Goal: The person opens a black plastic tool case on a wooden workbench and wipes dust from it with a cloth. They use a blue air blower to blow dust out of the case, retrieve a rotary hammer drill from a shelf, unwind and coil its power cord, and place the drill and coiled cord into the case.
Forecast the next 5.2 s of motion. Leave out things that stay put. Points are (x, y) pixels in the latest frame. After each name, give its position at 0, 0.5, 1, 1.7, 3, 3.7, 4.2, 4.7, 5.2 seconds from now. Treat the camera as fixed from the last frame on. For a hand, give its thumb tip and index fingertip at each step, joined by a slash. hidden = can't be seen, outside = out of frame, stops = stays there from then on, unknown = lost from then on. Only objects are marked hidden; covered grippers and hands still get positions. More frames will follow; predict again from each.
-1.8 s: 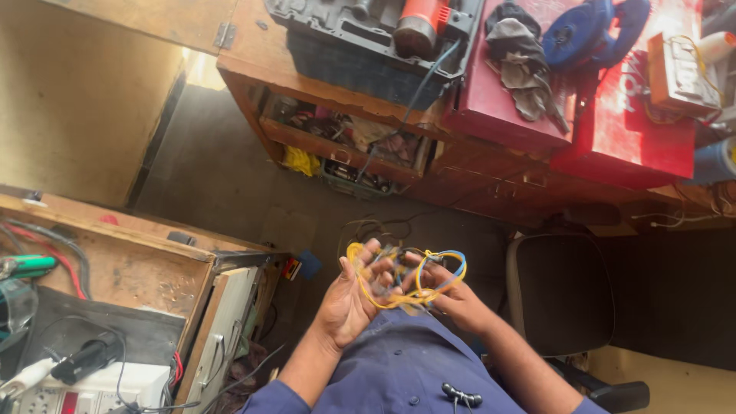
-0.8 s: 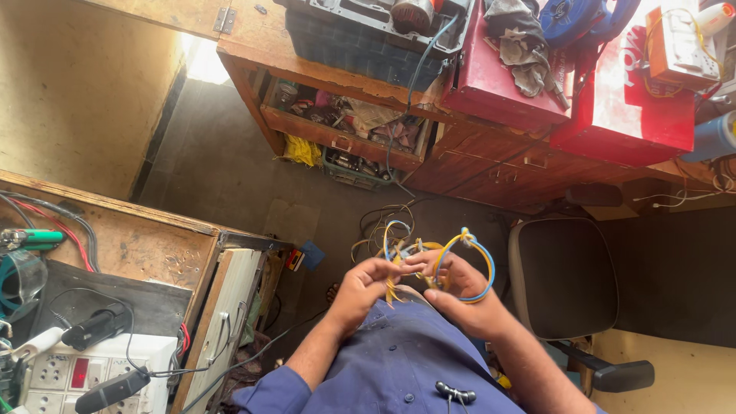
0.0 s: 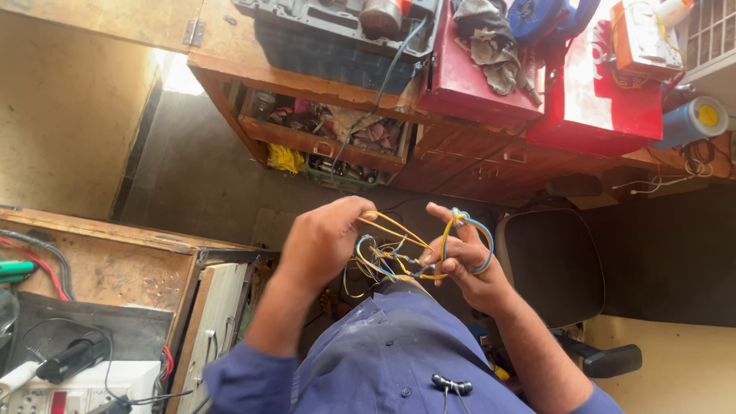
yellow and blue electrical wire: (420, 251) (414, 224) (407, 185) (382, 246) (363, 264) (304, 179) (359, 206) (364, 204) (382, 219)
left hand: (361, 219)/(364, 213) (384, 223)/(390, 235) (374, 169)/(398, 181) (305, 196)/(300, 187) (287, 205)/(293, 191) (370, 164)/(364, 172) (327, 171)/(355, 186) (359, 153)/(349, 131) (398, 223)/(389, 230)
right hand: (433, 269)/(423, 265) (445, 245)/(438, 238) (422, 226)/(428, 227) (409, 262)/(413, 258) (412, 244)/(413, 241) (401, 218)/(399, 215) (408, 197)/(405, 176) (409, 235)/(410, 221) (417, 227)/(422, 227)

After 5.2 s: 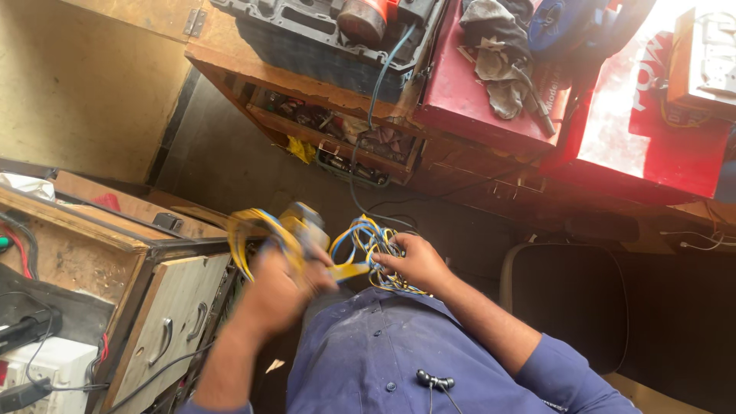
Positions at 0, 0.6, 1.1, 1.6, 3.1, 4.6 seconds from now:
yellow and blue electrical wire: (328, 247) (365, 232) (363, 221) (332, 202) (378, 253) (277, 215)
left hand: (323, 264)/(319, 266) (362, 247)/(367, 237) (365, 221)/(364, 226) (320, 203)/(336, 204) (410, 299)/(426, 305) (303, 272)/(335, 271)
right hand: (376, 257)/(386, 256) (385, 253)/(376, 243) (390, 235)/(394, 249) (341, 229)/(349, 243) (379, 215)/(382, 202) (300, 262)/(280, 226)

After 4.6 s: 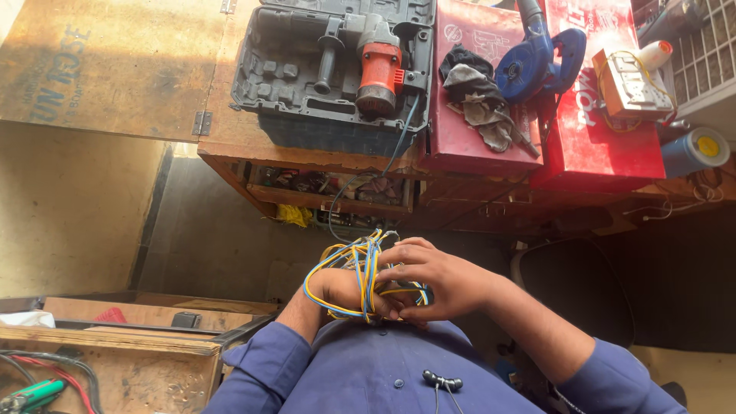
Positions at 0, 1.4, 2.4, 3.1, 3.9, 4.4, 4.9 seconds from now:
yellow and blue electrical wire: (362, 276) (474, 239) (487, 217) (490, 225) (457, 235) (436, 272) (343, 246)
left hand: (395, 323)/(419, 314) (450, 262)/(445, 215) (347, 228)/(355, 232) (413, 201)/(439, 210) (468, 264)/(447, 271) (449, 254)/(452, 266) (366, 211)/(369, 188)
right hand: (405, 311)/(382, 282) (516, 233)/(521, 245) (602, 162)/(598, 186) (564, 191)/(563, 216) (461, 241)/(482, 211) (438, 259)/(416, 243) (399, 268)/(391, 264)

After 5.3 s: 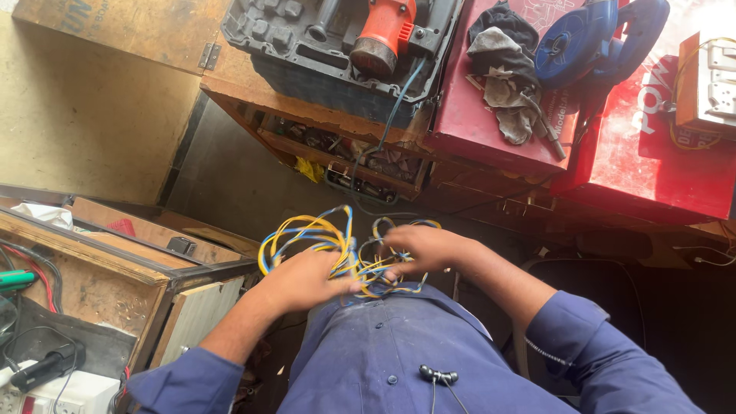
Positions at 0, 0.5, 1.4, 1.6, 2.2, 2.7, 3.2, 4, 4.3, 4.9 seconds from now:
yellow and blue electrical wire: (339, 253) (310, 237) (360, 250) (368, 231) (346, 267) (378, 274) (377, 261) (296, 283) (290, 283) (292, 269)
left hand: (352, 280)/(346, 270) (337, 278)/(317, 271) (362, 276)/(356, 284) (383, 245)/(381, 260) (367, 306)/(367, 285) (234, 218)/(260, 209) (360, 254)/(369, 269) (279, 310)/(300, 293) (262, 323)/(288, 296) (287, 310)/(285, 295)
right hand: (389, 279)/(383, 258) (382, 248)/(387, 247) (398, 204)/(390, 202) (340, 303)/(347, 295) (361, 258)/(352, 265) (416, 262)/(413, 281) (330, 284)/(349, 281) (325, 262)/(335, 251) (305, 260)/(307, 236) (344, 240)/(359, 238)

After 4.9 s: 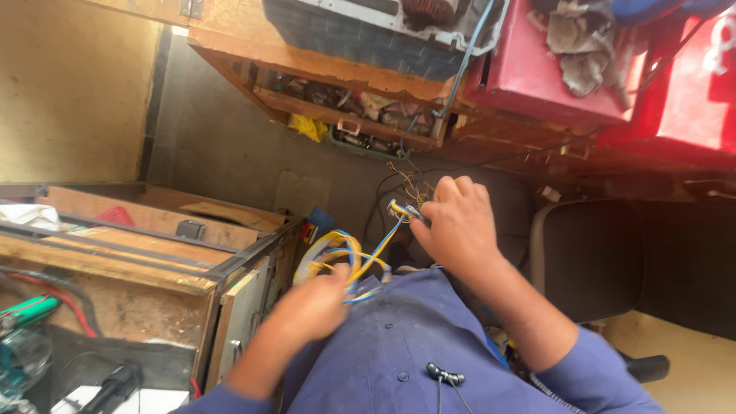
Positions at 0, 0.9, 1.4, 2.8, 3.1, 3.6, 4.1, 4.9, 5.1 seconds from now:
yellow and blue electrical wire: (351, 259) (428, 210) (447, 223) (507, 226) (338, 235) (445, 245) (323, 215) (373, 241) (97, 150)
left hand: (347, 299)/(340, 282) (426, 224)/(410, 222) (453, 238)/(440, 228) (471, 220)/(489, 270) (300, 248)/(306, 218) (431, 249)/(455, 279) (374, 199)/(388, 207) (306, 226)/(341, 245) (42, 169)/(87, 167)
right hand: (412, 225)/(428, 222) (508, 252)/(502, 212) (476, 234)/(471, 213) (529, 216)/(496, 219) (432, 251)/(431, 249) (501, 165)/(512, 157) (435, 228)/(438, 222) (391, 184)/(402, 174) (356, 232)/(366, 227)

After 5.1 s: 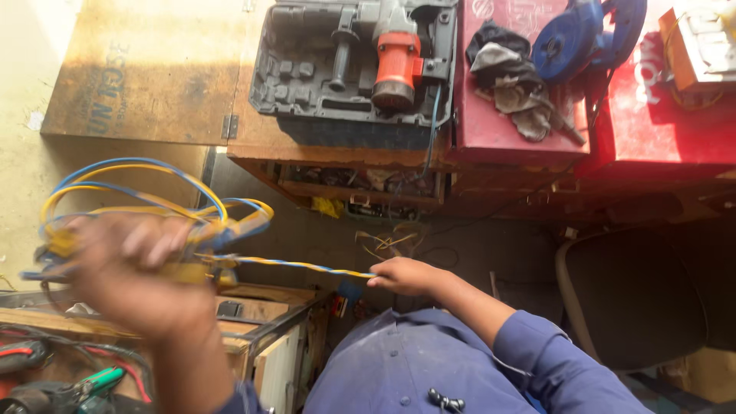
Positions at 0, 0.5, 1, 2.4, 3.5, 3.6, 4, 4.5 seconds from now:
yellow and blue electrical wire: (167, 230) (317, 257) (377, 279) (286, 214) (328, 248) (356, 254) (366, 335) (128, 222)
left hand: (140, 236)/(164, 232) (251, 255)/(268, 287) (383, 282)/(375, 292) (345, 166)/(351, 170) (373, 221)/(375, 228) (395, 244)/(392, 263) (383, 358)/(371, 373) (112, 172)/(156, 175)
right hand: (367, 283)/(376, 278) (397, 248)/(406, 244) (411, 281)/(419, 257) (423, 251)/(431, 256) (428, 267)/(429, 281) (432, 265)/(434, 265) (519, 174)/(522, 173) (472, 276)/(480, 280)

